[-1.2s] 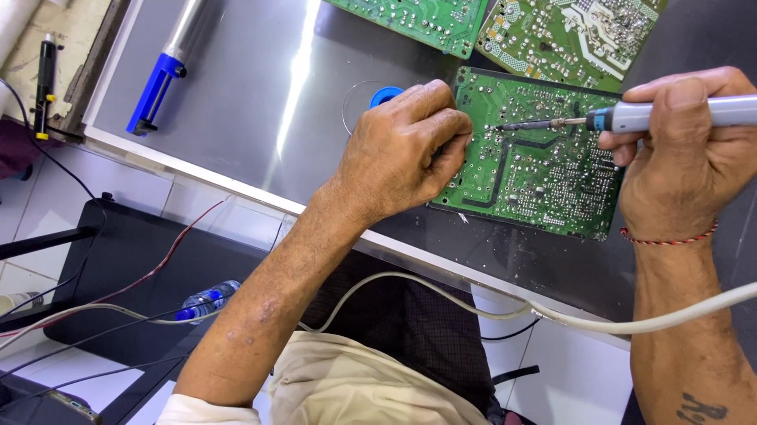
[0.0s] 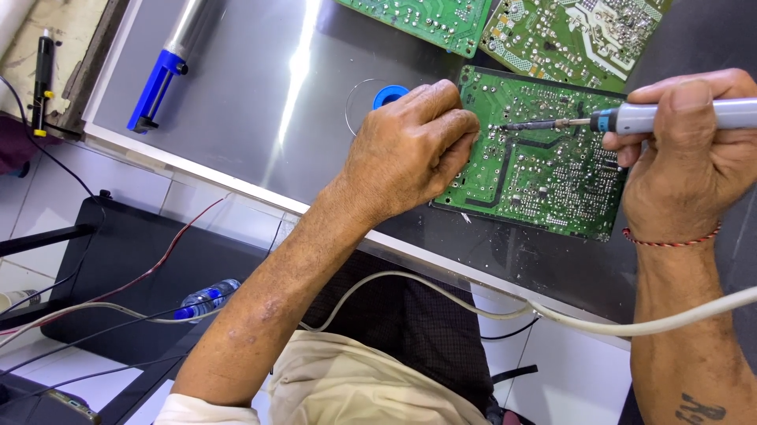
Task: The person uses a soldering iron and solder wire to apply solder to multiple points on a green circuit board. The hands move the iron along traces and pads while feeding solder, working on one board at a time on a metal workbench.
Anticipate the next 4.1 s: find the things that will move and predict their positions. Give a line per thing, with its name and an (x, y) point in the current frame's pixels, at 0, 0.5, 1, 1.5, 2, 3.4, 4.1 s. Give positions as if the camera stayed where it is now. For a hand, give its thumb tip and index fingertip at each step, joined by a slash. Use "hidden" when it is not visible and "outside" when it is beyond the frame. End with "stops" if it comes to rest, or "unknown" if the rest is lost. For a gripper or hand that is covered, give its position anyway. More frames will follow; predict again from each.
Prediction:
grey soldering iron: (630, 118) (688, 108) (678, 107) (646, 113) (641, 117) (584, 137) (581, 137)
thin solder wire: (485, 131) (477, 108) (468, 87) (450, 106) (437, 108) (446, 140) (447, 140)
left hand: (469, 129)/(469, 130) (461, 112)/(456, 115) (445, 98)/(455, 82) (436, 107)/(437, 102) (424, 109)/(427, 106) (432, 144)/(433, 143) (433, 142)/(433, 141)
right hand: (691, 87)/(648, 102) outside/(701, 88) outside/(687, 86) (722, 80)/(659, 95) (704, 101)/(657, 95) (626, 117)/(606, 117) (622, 117)/(601, 118)

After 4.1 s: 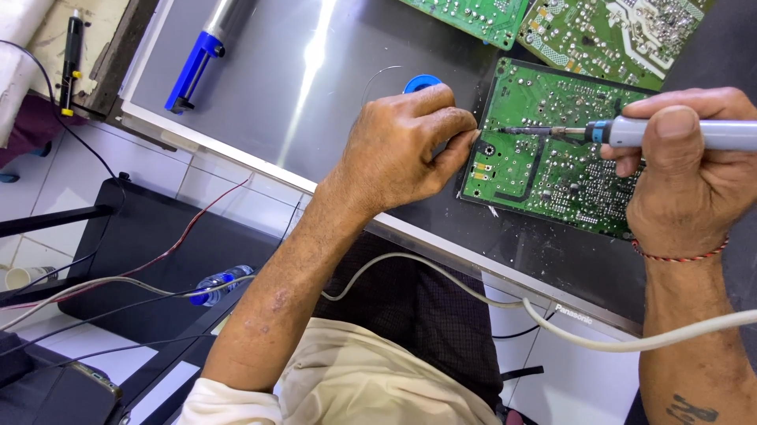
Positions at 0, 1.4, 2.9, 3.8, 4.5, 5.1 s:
grey soldering iron: (623, 132) (625, 133) (730, 120) (637, 158) (611, 168) (595, 175)
thin solder wire: (484, 131) (485, 130) (482, 105) (474, 153) (470, 162) (472, 163)
left hand: (470, 132)/(469, 132) (472, 132)/(470, 132) (461, 103)/(449, 120) (462, 153)/(457, 158) (454, 163)/(449, 167) (455, 163)/(453, 166)
right hand: (673, 113)/(644, 114) (673, 114)/(644, 116) outside/(738, 101) (689, 140)/(651, 138) (658, 152)/(629, 149) (632, 166)/(611, 157)

